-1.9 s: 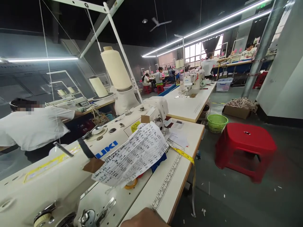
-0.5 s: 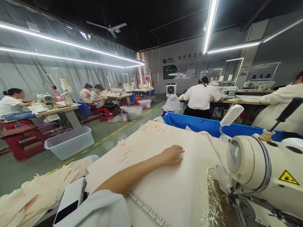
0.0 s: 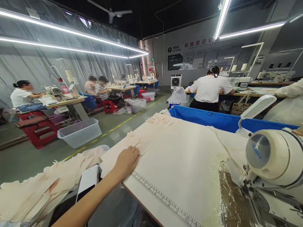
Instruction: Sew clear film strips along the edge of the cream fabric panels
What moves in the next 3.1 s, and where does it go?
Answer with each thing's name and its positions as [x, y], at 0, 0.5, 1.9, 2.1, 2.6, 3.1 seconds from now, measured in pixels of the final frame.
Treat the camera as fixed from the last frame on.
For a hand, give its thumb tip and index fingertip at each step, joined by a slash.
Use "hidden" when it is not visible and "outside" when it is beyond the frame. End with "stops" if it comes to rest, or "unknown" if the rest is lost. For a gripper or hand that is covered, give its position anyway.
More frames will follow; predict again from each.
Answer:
sheer cream fabric panel: [140, 146] [193, 185] [257, 211] [261, 207] outside outside
left hand: [138, 155]/[138, 158] outside [181, 144]/[176, 145] [174, 146]/[170, 146] [139, 169]/[148, 163] [155, 214]/[166, 193]

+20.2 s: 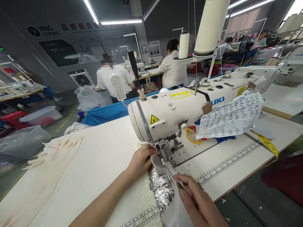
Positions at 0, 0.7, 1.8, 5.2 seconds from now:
sheer cream fabric panel: [170, 192] [164, 172] [164, 171] [172, 192]
metal tweezers: [175, 178] [167, 165] [166, 166] hidden
left hand: [156, 154]/[158, 155] [157, 154]/[158, 154] [155, 153]/[157, 153] [154, 166]/[163, 158]
right hand: [181, 184]/[174, 176] [173, 171]/[166, 165] [172, 170]/[166, 163] unknown

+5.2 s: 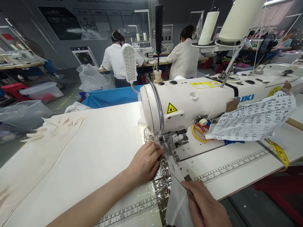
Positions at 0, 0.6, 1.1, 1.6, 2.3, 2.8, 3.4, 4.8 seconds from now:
sheer cream fabric panel: [174, 186] [169, 184] [167, 180] [165, 180] [161, 167] [159, 166] [161, 165] [172, 192]
metal tweezers: hidden [174, 174] [175, 173] [175, 172] [168, 154] [169, 154] [170, 152] hidden
left hand: [157, 157]/[167, 151] [158, 158]/[163, 148] [160, 158]/[161, 149] [158, 144]/[159, 146] [156, 143]/[160, 146] [157, 142]/[161, 146] [152, 146]/[158, 144] [163, 162]/[167, 149]

